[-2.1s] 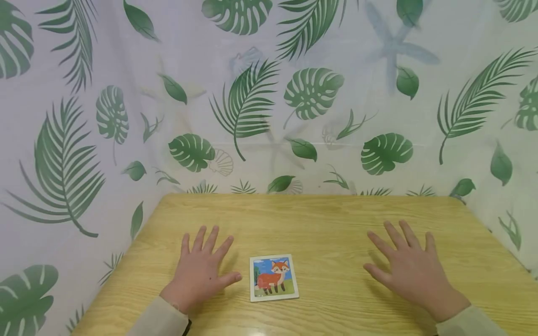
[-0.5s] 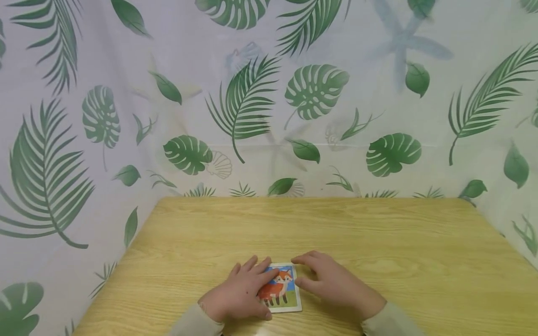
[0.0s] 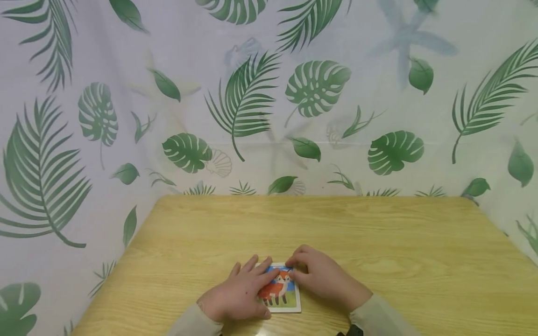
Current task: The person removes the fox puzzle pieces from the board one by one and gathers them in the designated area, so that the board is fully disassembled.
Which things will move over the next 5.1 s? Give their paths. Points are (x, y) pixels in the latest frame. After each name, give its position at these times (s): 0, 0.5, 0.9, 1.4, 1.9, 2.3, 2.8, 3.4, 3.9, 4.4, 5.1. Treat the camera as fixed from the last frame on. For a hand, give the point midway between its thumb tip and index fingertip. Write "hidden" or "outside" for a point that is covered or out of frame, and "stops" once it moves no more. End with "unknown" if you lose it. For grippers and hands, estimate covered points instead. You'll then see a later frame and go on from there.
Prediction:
fox face corner puzzle piece: (287, 273) (287, 273) (288, 271) (288, 271) (288, 271) (292, 273) (314, 268) (355, 262) (370, 260) stops
right hand: (294, 262) (297, 263) (294, 263) (294, 262) (294, 259) (301, 256) (318, 252) (355, 245) (367, 245) (369, 248) (369, 250)

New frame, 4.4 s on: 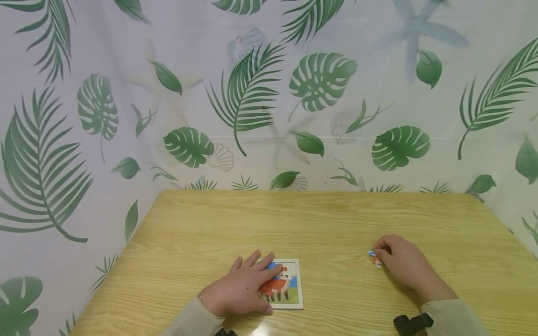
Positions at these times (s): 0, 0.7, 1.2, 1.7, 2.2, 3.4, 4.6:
right hand: (372, 245) (372, 247) (372, 242) (368, 236) (321, 246) (289, 256) (285, 261)

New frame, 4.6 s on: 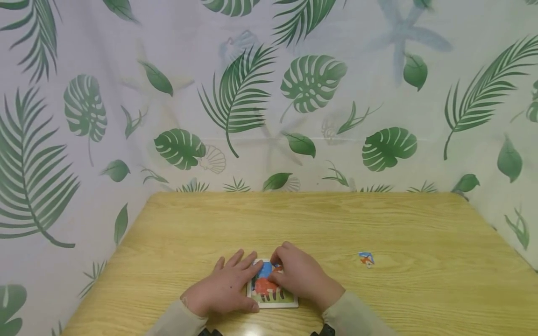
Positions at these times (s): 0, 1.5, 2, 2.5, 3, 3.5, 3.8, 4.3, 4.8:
blue sky and fox ear puzzle piece: (269, 268) (292, 256) (317, 254) (343, 249) (344, 255) stops
right hand: (278, 262) (301, 244) (323, 242) (348, 240) (348, 245) (347, 245) (347, 242) (342, 234) (317, 240)

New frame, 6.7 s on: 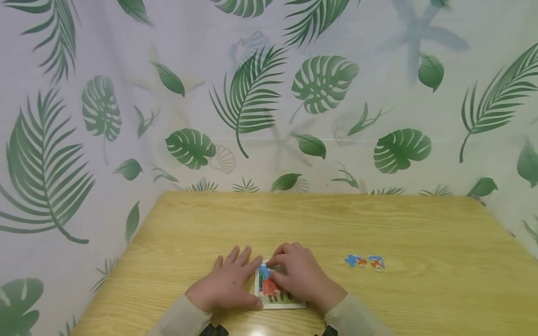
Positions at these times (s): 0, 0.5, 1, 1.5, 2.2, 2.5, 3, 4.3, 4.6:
blue and green corner puzzle piece: (264, 270) (265, 269) (266, 269) (276, 264) (302, 255) (322, 259) (331, 260) hidden (329, 259)
right hand: (277, 262) (276, 262) (275, 258) (286, 248) (309, 241) (326, 244) (332, 245) (323, 243) (309, 264)

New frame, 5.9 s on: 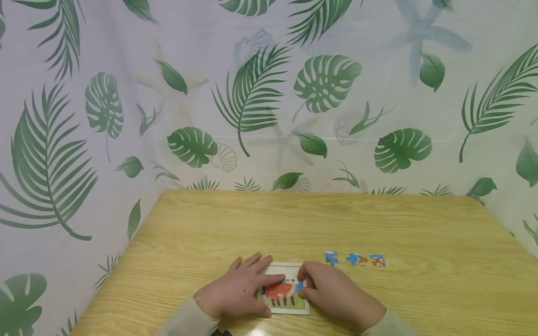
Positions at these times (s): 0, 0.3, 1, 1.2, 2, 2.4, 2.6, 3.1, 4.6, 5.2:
fox chest and sky puzzle piece: (297, 287) (297, 286) (297, 284) (300, 283) (321, 282) (335, 279) (348, 278) (382, 278) (382, 280) hidden
right hand: (303, 277) (304, 276) (306, 271) (308, 269) (327, 265) (339, 262) (352, 261) (382, 262) (378, 260) (343, 270)

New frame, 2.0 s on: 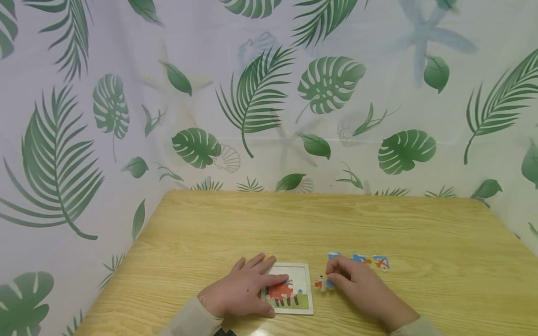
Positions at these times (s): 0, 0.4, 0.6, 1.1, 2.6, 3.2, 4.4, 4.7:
fox chest and sky puzzle piece: (324, 283) (338, 280) (352, 279) (386, 279) (386, 281) hidden (387, 283) (387, 283)
right hand: (331, 266) (343, 263) (355, 263) (386, 263) (381, 261) (346, 271) (297, 270) (291, 272)

